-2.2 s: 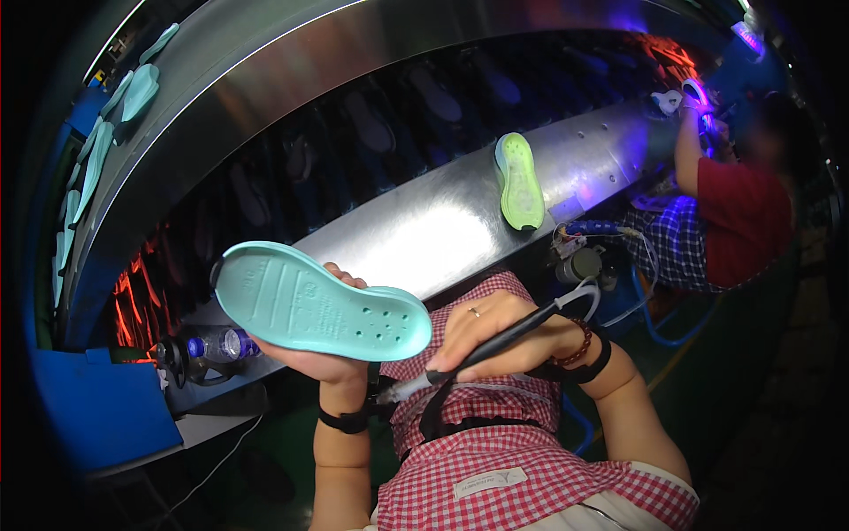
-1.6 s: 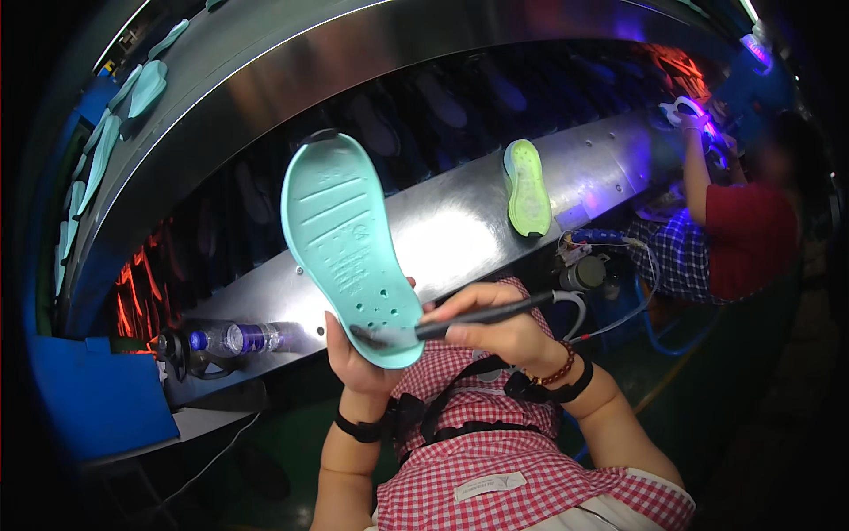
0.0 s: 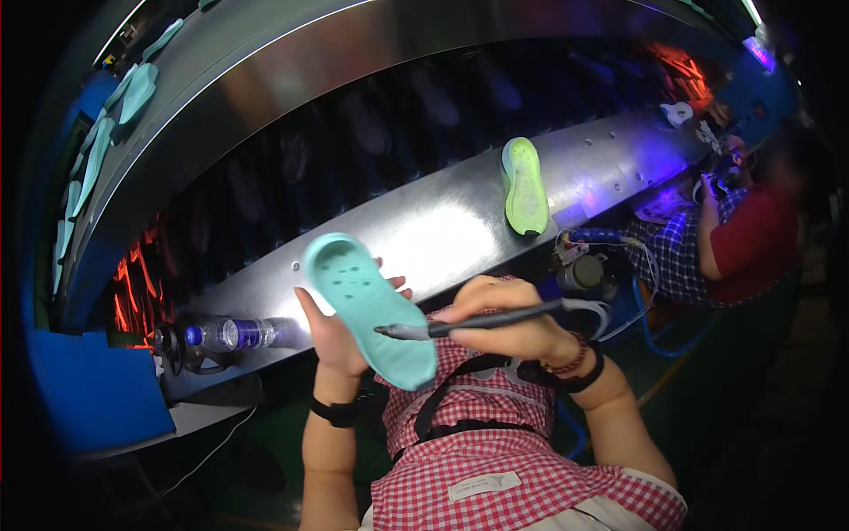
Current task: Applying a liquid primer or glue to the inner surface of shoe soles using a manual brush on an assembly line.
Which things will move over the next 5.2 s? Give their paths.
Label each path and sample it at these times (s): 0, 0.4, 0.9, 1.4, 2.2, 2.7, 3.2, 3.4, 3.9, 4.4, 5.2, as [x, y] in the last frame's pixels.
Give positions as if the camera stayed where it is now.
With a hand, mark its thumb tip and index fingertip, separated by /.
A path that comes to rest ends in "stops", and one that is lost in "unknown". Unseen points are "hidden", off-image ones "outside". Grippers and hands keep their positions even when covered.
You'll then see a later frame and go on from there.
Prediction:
black glue brush with feed tube: [471, 323] [466, 373] [467, 340] [475, 332] [438, 338] [445, 331] [479, 366] [480, 361] [487, 327] [479, 326] [451, 332]
turquoise shoe sole: [369, 309] [355, 304] [332, 304] [312, 299] [310, 247] [316, 229] [408, 286] [412, 303] [402, 314] [390, 300] [393, 290]
left hand: [291, 294]/[362, 267] [285, 301]/[343, 262] [249, 319]/[312, 246] [225, 315]/[296, 248] [275, 305]/[308, 252] [266, 293]/[310, 240] [352, 288]/[389, 282] [364, 299]/[395, 297] [362, 312]/[388, 306] [349, 306]/[379, 295] [349, 299]/[388, 289]
right hand: [464, 346]/[451, 325] [448, 372]/[438, 361] [446, 364]/[436, 351] [454, 352]/[438, 336] [415, 365]/[403, 343] [424, 361]/[412, 345] [470, 368]/[440, 371] [480, 365]/[452, 370] [489, 334]/[461, 334] [471, 345]/[448, 332] [444, 332]/[435, 325]

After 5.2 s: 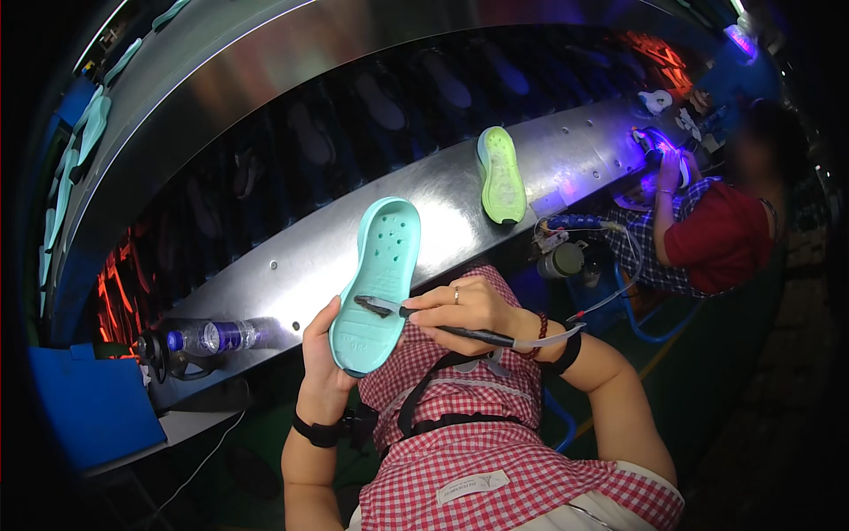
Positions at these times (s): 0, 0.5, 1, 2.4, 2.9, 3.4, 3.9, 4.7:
black glue brush with feed tube: [438, 325] [409, 273] [412, 308] [459, 277] [462, 358] [470, 295] [469, 322] [470, 333]
turquoise shoe sole: [378, 285] [380, 285] [379, 288] [391, 290] [392, 279] [396, 277] [400, 277] [404, 273]
left hand: [334, 297]/[373, 285] [346, 296]/[378, 282] [347, 299]/[373, 284] [343, 305]/[381, 291] [346, 294]/[387, 282] [352, 292]/[393, 279] [357, 291]/[398, 277] [361, 289]/[398, 274]
right hand: [430, 326]/[421, 319] [402, 288]/[401, 261] [407, 321]/[401, 293] [456, 278]/[440, 265] [466, 355]/[442, 344] [496, 271]/[467, 281] [484, 324]/[460, 310] [473, 337]/[457, 327]

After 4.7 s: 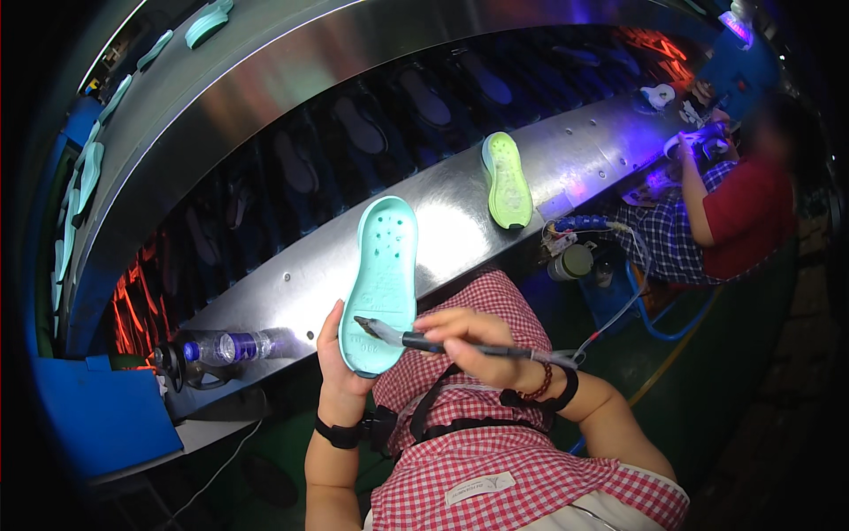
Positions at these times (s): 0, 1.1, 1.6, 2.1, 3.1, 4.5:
black glue brush with feed tube: [442, 345] [437, 359] [438, 358] [438, 345] [509, 223] [487, 226]
turquoise shoe sole: [381, 285] [395, 282] [406, 286] [409, 298] [98, 118] [100, 140]
turquoise shoe sole: [207, 27] [207, 27] [207, 27] [207, 27] [207, 27] [157, 173]
left hand: [339, 303]/[374, 287] [348, 301]/[385, 287] [352, 302]/[390, 290] [354, 309]/[399, 301] [67, 175]/[95, 143] [160, 254]/[188, 212]
right hand: [445, 349]/[428, 339] [436, 357]/[426, 352] [441, 360]/[427, 351] [452, 360]/[441, 350] [520, 233]/[511, 208] [491, 227]/[481, 212]

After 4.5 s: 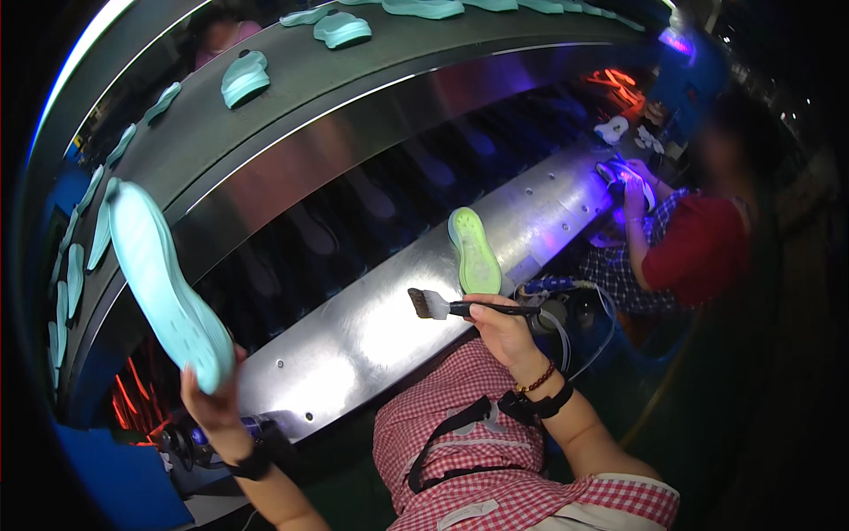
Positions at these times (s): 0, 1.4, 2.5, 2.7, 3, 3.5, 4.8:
black glue brush with feed tube: [471, 308] [412, 356] [430, 397] [423, 398] [438, 416] [468, 437] [418, 432]
turquoise shoe sole: [167, 285] [384, 386] [302, 387] [301, 350] [371, 339] [415, 388] [352, 386]
left hand: [182, 359]/[200, 320] [318, 383]/[361, 352] [248, 425]/[280, 360] [270, 421]/[304, 359] [323, 402]/[356, 367] [367, 424]/[396, 391] [294, 396]/[336, 359]
right hand: [475, 309]/[465, 297] [400, 383]/[386, 369] [425, 414]/[407, 402] [420, 409]/[405, 399] [440, 444]/[418, 437] [471, 448]/[451, 455] [411, 432]/[400, 426]

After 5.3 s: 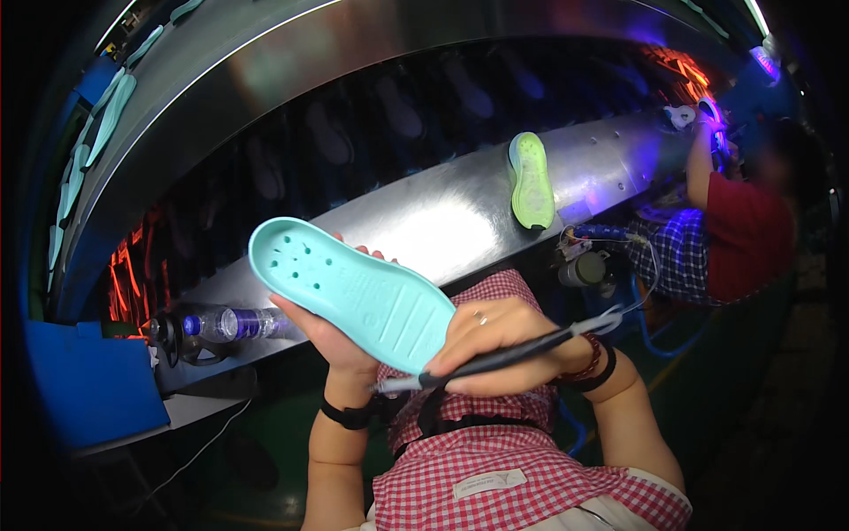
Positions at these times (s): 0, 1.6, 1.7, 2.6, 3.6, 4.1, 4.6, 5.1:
black glue brush with feed tube: [478, 365] [461, 317] [461, 327] [501, 339] [489, 247] [481, 306] [517, 246] [511, 244]
turquoise shoe sole: [356, 295] [333, 202] [333, 202] [435, 303] [419, 260] [375, 233] [140, 80] [137, 79]
left hand: [271, 297]/[339, 235] [278, 287]/[340, 229] [276, 284]/[337, 227] [385, 305]/[409, 299] [373, 277]/[408, 266] [311, 268]/[357, 240] [106, 124]/[131, 107] [228, 16]/outside
right hand: [459, 388]/[439, 369] [453, 351]/[431, 332] [450, 354]/[429, 335] [507, 355]/[482, 350] [482, 249]/[472, 242] [495, 303]/[482, 286] [521, 247]/[510, 239] [511, 243]/[500, 235]

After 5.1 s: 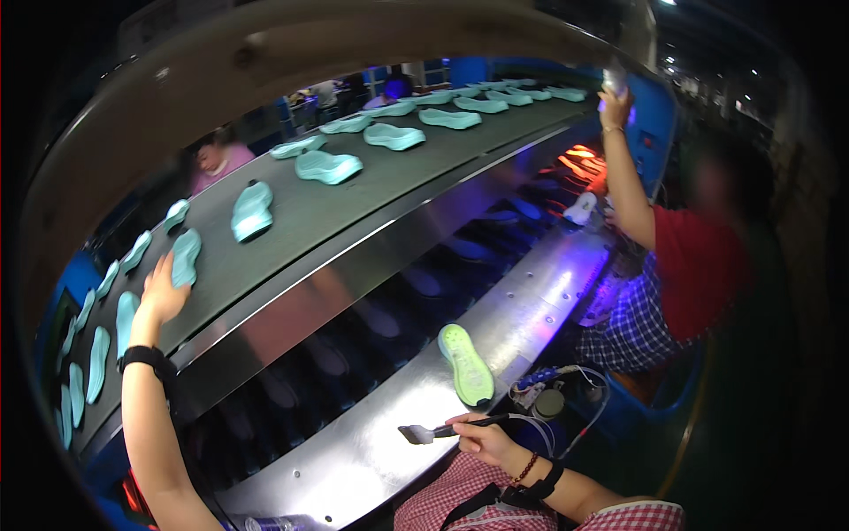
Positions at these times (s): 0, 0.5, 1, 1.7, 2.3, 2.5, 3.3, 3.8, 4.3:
black glue brush with feed tube: [458, 427] [454, 424] [451, 423] [408, 441] [423, 465] [424, 501] [436, 502] [423, 488] [433, 507]
turquoise shoe sole: [186, 256] [172, 328] [295, 466] [402, 485] [392, 487] [384, 485] [327, 485] [317, 477] [393, 450]
left hand: [185, 293]/[169, 260] [163, 340]/[155, 324] [299, 439]/[319, 418] [347, 485]/[388, 458] [337, 487]/[377, 464] [336, 489]/[371, 462] [278, 506]/[305, 459] [271, 501]/[302, 454] [344, 488]/[376, 468]
right hand: [457, 426]/[447, 424] [456, 426]/[445, 419] [450, 431]/[440, 419] [403, 447]/[393, 440] [414, 483]/[403, 473] [415, 510]/[401, 504] [433, 514]/[415, 507] [425, 499]/[409, 491] [435, 522]/[416, 516]

